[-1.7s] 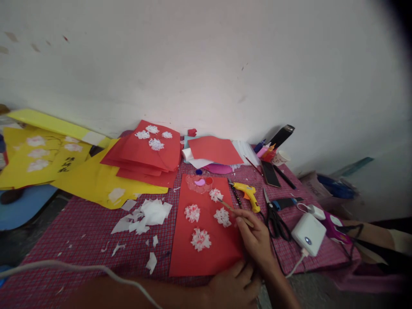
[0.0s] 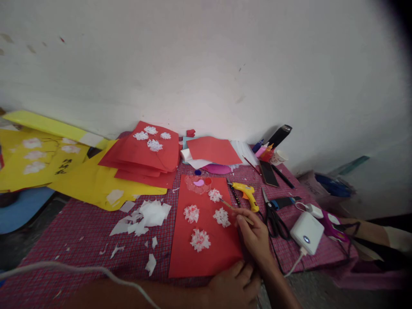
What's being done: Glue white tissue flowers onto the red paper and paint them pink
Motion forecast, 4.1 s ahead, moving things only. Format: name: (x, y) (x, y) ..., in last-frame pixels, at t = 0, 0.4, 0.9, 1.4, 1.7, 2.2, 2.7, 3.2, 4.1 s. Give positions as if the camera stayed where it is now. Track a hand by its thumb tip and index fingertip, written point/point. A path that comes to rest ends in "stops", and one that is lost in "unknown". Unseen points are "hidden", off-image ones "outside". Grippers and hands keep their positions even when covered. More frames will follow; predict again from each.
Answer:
thin wooden paintbrush: (234, 211) (235, 203) (223, 186) (239, 215) (240, 214) (238, 210) (238, 207) stops
left hand: (258, 307)/(259, 289) (259, 305)/(260, 285) (257, 298)/(260, 280) (257, 308)/(259, 289) (257, 305)/(260, 288) (259, 304)/(260, 286) stops
right hand: (239, 217)/(235, 212) (239, 208)/(234, 203) (224, 189)/(220, 188) (244, 220)/(241, 216) (245, 220)/(241, 215) (244, 218)/(240, 213) (242, 213)/(238, 209) (240, 211)/(236, 207) (239, 211)/(235, 208)

